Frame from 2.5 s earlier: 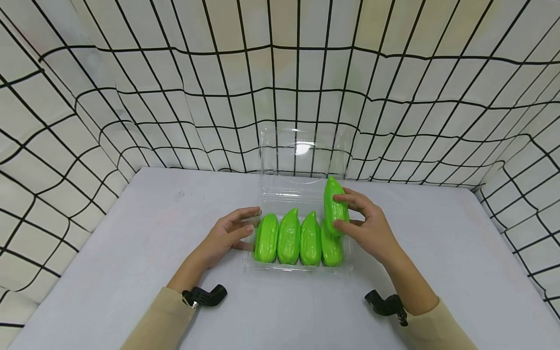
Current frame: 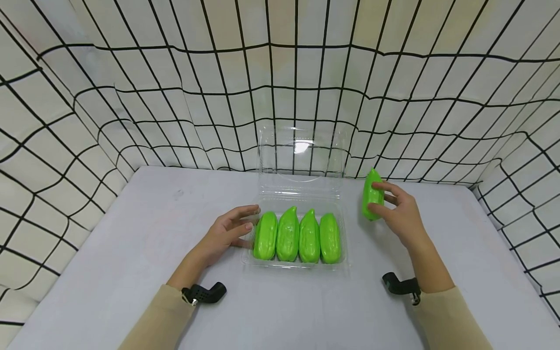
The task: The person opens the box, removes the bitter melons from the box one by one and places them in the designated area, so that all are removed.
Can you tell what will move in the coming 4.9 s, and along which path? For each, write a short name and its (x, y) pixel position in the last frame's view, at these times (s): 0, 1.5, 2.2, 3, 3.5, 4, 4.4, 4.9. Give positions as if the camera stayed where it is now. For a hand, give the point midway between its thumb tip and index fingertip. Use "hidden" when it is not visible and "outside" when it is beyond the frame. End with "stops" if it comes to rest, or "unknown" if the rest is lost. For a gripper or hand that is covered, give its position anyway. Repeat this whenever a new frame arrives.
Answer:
green bitter melon: (373, 195) (378, 208) stops
right hand: (359, 194) (361, 204) (360, 202) (358, 202) (357, 197) (323, 182) (292, 201) (289, 209)

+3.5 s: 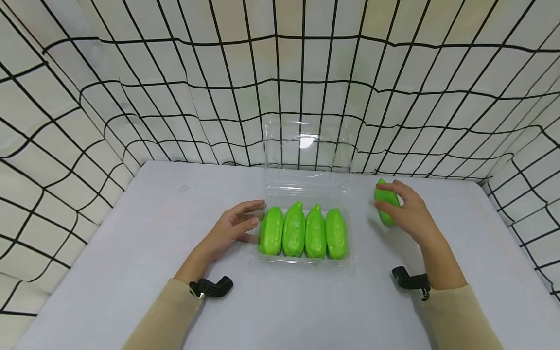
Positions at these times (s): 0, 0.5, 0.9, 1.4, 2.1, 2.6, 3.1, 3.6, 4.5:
right hand: (364, 193) (330, 178) (298, 197) (296, 205) (293, 209) (299, 201) (300, 199) (297, 205) (292, 215)

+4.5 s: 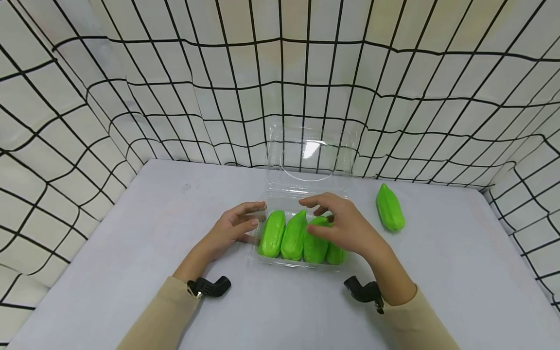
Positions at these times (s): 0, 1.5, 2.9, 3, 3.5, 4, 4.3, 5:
green bitter melon: (316, 240) (312, 229) (308, 218) (308, 217) (316, 210) (322, 203) (319, 202) (318, 199)
right hand: (293, 216) (291, 210) (289, 205) (290, 205) (301, 201) (304, 194) stops

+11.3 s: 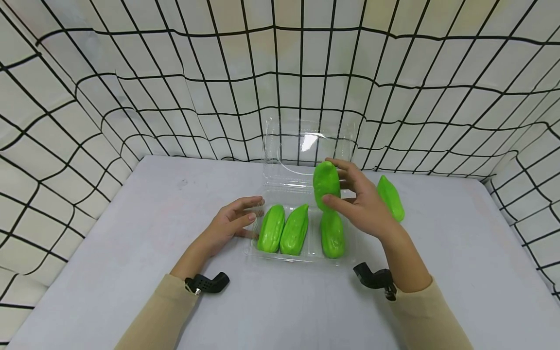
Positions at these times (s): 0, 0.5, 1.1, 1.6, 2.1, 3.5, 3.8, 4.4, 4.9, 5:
green bitter melon: (326, 186) (330, 185) (335, 183) (359, 176) (386, 186) (416, 200) stops
right hand: (313, 179) (317, 178) (323, 175) (349, 167) (375, 177) (407, 187) (401, 191) (401, 191) (396, 176) (385, 176)

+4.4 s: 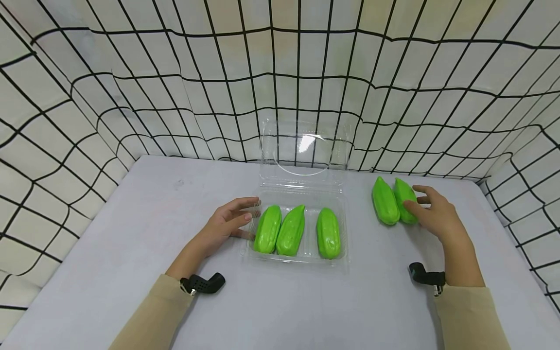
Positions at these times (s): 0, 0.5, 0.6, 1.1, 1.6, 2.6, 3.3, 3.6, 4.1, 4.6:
green bitter melon: (328, 233) (328, 233) (328, 233) (328, 233) (328, 233) (315, 236) (315, 233) (316, 233) (317, 228) (321, 225)
right hand: (397, 192) (392, 178) (381, 177) (337, 194) (313, 210) (294, 231) (296, 239) (296, 242) (304, 239) (308, 231)

